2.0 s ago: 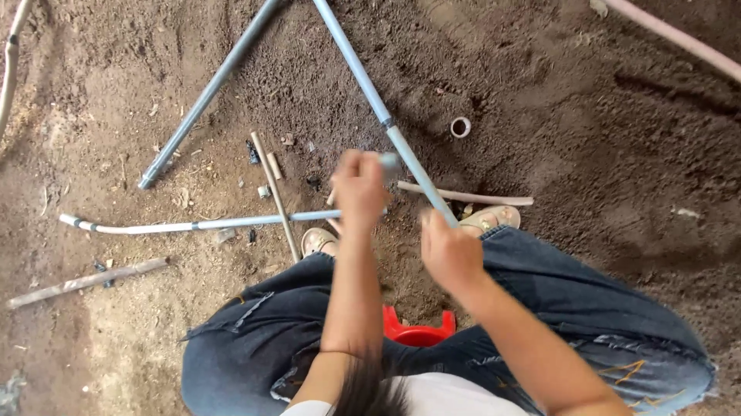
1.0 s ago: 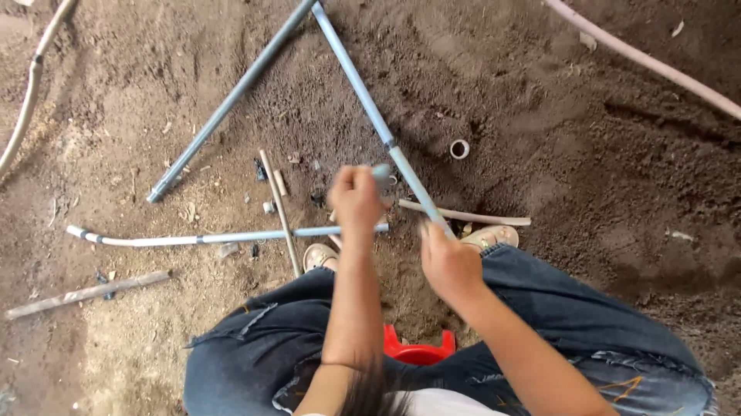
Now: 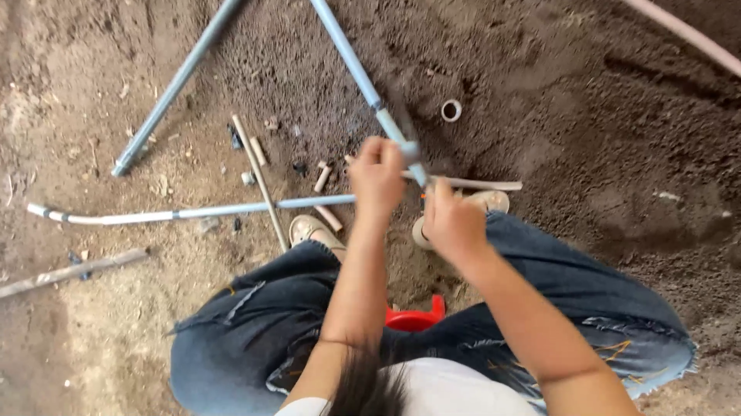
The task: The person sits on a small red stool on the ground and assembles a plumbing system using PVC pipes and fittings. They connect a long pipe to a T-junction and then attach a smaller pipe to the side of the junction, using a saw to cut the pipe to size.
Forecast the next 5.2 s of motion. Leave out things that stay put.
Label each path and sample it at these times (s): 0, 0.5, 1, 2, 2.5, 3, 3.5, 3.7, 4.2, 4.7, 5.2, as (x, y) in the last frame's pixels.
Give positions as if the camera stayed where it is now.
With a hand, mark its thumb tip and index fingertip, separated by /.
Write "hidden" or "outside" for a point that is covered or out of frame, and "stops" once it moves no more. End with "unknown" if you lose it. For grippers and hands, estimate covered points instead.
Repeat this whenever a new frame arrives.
short grey-blue PVC elbow pipe: (406, 154) (393, 154) (367, 145) (411, 164) (411, 173) (407, 182) (419, 163) (420, 164) (430, 168) (415, 157) (400, 159)
hacksaw blade: (410, 133) (408, 162) (407, 190) (414, 123) (433, 118) (425, 119) (430, 121) (431, 122) (425, 118) (406, 109) (404, 147)
left hand: (390, 149)/(397, 152) (378, 143)/(390, 151) (349, 136)/(361, 146) (395, 146)/(409, 152) (400, 148)/(417, 156) (402, 154)/(420, 165) (403, 150)/(411, 151) (403, 150)/(412, 150) (412, 152)/(422, 158) (404, 147)/(411, 156) (391, 145)/(399, 156)
right hand: (422, 194)/(430, 194) (421, 192)/(419, 193) (433, 238)/(434, 234) (451, 231)/(451, 227) (460, 226)/(449, 222) (461, 230)/(449, 221) (457, 227)/(452, 214) (453, 228)/(453, 216) (442, 221)/(449, 228) (432, 199)/(436, 200) (421, 204)/(423, 204)

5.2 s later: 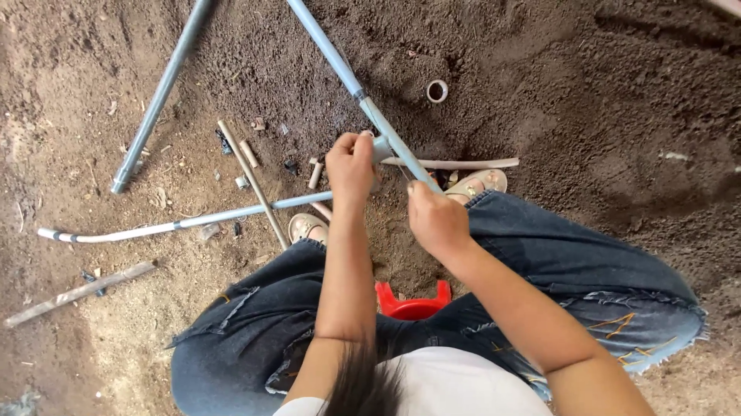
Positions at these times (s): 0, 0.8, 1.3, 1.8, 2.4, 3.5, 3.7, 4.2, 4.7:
short grey-blue PVC elbow pipe: (380, 149) (394, 155) (352, 146) (389, 158) (352, 147) (367, 155) (389, 155) (355, 153) (385, 159)
hacksaw blade: (383, 136) (378, 109) (380, 167) (377, 163) (375, 158) (385, 152) (385, 134) (374, 151) (357, 114)
left hand: (368, 137)/(378, 146) (382, 142)/(390, 151) (339, 137)/(351, 143) (377, 148)/(387, 155) (335, 139)/(346, 148) (350, 134)/(364, 142) (375, 137)/(389, 148) (332, 136)/(347, 140) (368, 139)/(379, 147)
right hand: (407, 193)/(409, 193) (412, 172)/(416, 177) (412, 215)/(417, 212) (410, 174)/(417, 177) (403, 196)/(411, 200) (415, 182)/(418, 182) (429, 176)/(428, 176) (432, 180)/(426, 173) (423, 166)/(417, 157)

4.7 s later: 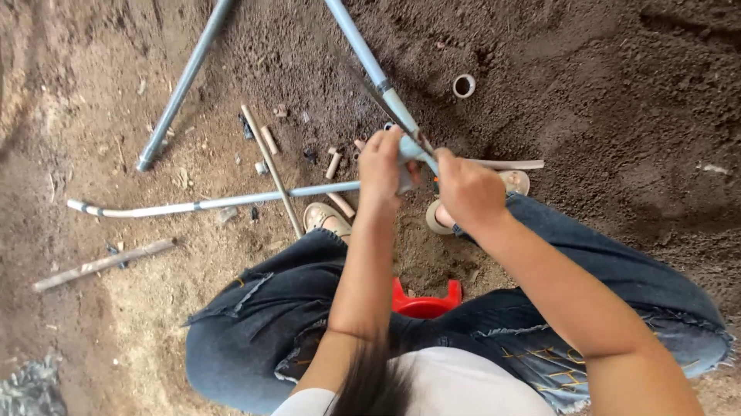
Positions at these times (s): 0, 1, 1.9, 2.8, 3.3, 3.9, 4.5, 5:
short grey-blue PVC elbow pipe: (408, 153) (361, 146) (420, 158) (430, 164) (446, 171) (435, 161) (416, 143) (394, 141)
hacksaw blade: (383, 104) (407, 158) (472, 88) (507, 57) (482, 78) (476, 91) (412, 95) (413, 150)
left hand: (392, 130)/(403, 140) (338, 125)/(351, 136) (398, 141)/(417, 141) (409, 147)/(424, 146) (431, 157)/(442, 152) (415, 136)/(441, 136) (398, 130)/(411, 134) (375, 127)/(387, 130)
right hand: (446, 162)/(441, 153) (482, 199)/(478, 202) (451, 169)/(447, 158) (475, 161)/(474, 158) (464, 176)/(466, 176) (505, 197)/(482, 195) (463, 208)/(465, 193) (450, 214)/(450, 200)

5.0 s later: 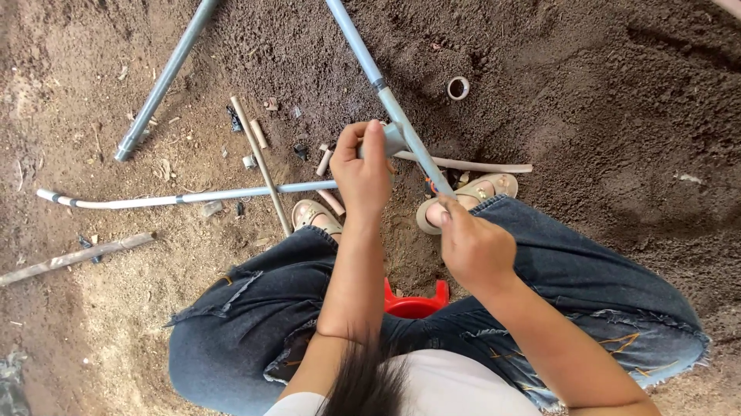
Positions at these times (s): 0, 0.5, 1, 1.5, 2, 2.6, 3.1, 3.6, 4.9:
short grey-blue PVC elbow pipe: (391, 140) (366, 137) (370, 142) (389, 146) (384, 142) (433, 162) (512, 187) (573, 207) (665, 138)
hacksaw blade: (410, 150) (384, 147) (392, 151) (401, 154) hidden hidden hidden hidden (726, 140)
left hand: (373, 126)/(384, 129) (347, 125)/(361, 136) (354, 125)/(366, 139) (370, 133)/(380, 147) (370, 129)/(379, 142) (416, 135)/(414, 122) unknown
right hand: (445, 215)/(445, 201) (404, 191)/(406, 184) (404, 188)/(406, 182) (412, 187)/(415, 187) (404, 176)/(408, 175) unknown

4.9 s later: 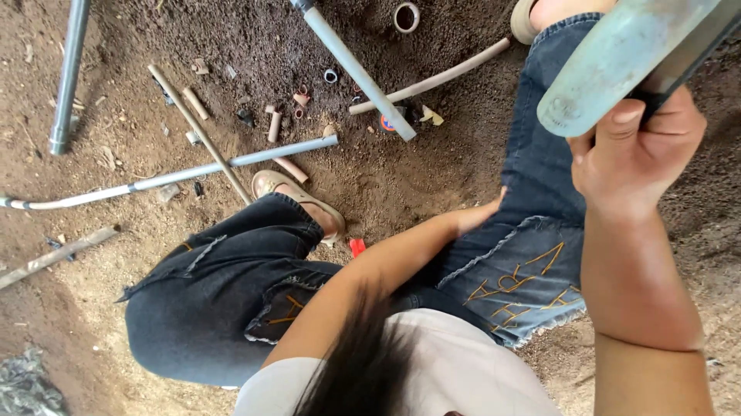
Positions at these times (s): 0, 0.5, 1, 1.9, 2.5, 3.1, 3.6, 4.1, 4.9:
short grey-blue PVC elbow pipe: (619, 58) (671, 59) (642, 72) (308, 116) (320, 118) (322, 115) (322, 148) (331, 141) (316, 165)
hacksaw blade: (692, 52) (732, 74) (718, 83) (311, 82) (271, 42) (286, 51) (371, 44) (354, 51) (388, 57)
left hand: (506, 188)/(528, 227) (515, 189)/(551, 215) (440, 384)/(524, 306) (329, 124)/(321, 108) (342, 135)/(323, 106) (340, 135)/(319, 103) (339, 165)/(346, 142) (344, 163)/(338, 119) (318, 165)/(358, 130)
right hand: (624, 103)/(616, 111) (685, 101)/(659, 114) (669, 110)/(648, 90) (347, 133)/(350, 131) (354, 149)/(360, 140) (353, 153)/(361, 146) (381, 153)/(366, 153) (348, 146)/(345, 152) (361, 154)/(360, 153)

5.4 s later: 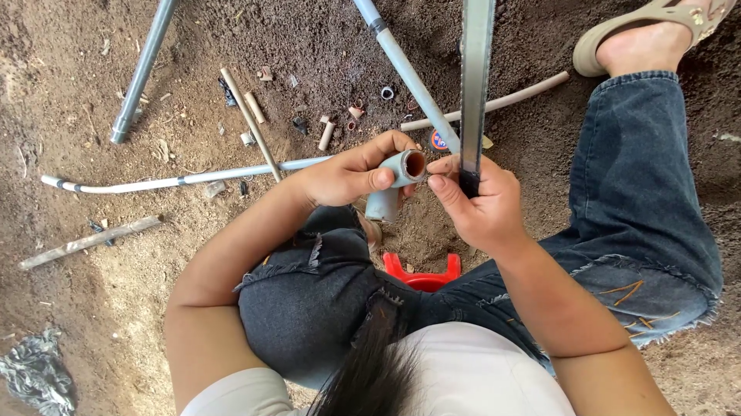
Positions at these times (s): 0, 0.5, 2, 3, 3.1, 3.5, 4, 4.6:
short grey-blue PVC elbow pipe: (391, 179) (391, 182) (370, 124) (362, 119) (362, 117) (341, 100) (337, 103) (350, 107)
hacksaw blade: (475, 87) (475, 89) (394, 83) (352, 85) (353, 83) (348, 93) (353, 109) (375, 124)
left hand: (390, 174)/(420, 161) (390, 172)/(419, 174) (372, 146)/(372, 100) (356, 135)/(345, 125) (354, 134)/(345, 126) (338, 121)/(327, 110) (331, 121)/(325, 116) (343, 124)/(337, 122)
right hand: (435, 173)/(433, 169) (434, 171)/(436, 166) (422, 179)/(406, 176) (413, 187)/(414, 182) (413, 185)/(414, 182) (390, 165)/(392, 165) (392, 167)/(394, 173) (413, 193)/(417, 200)

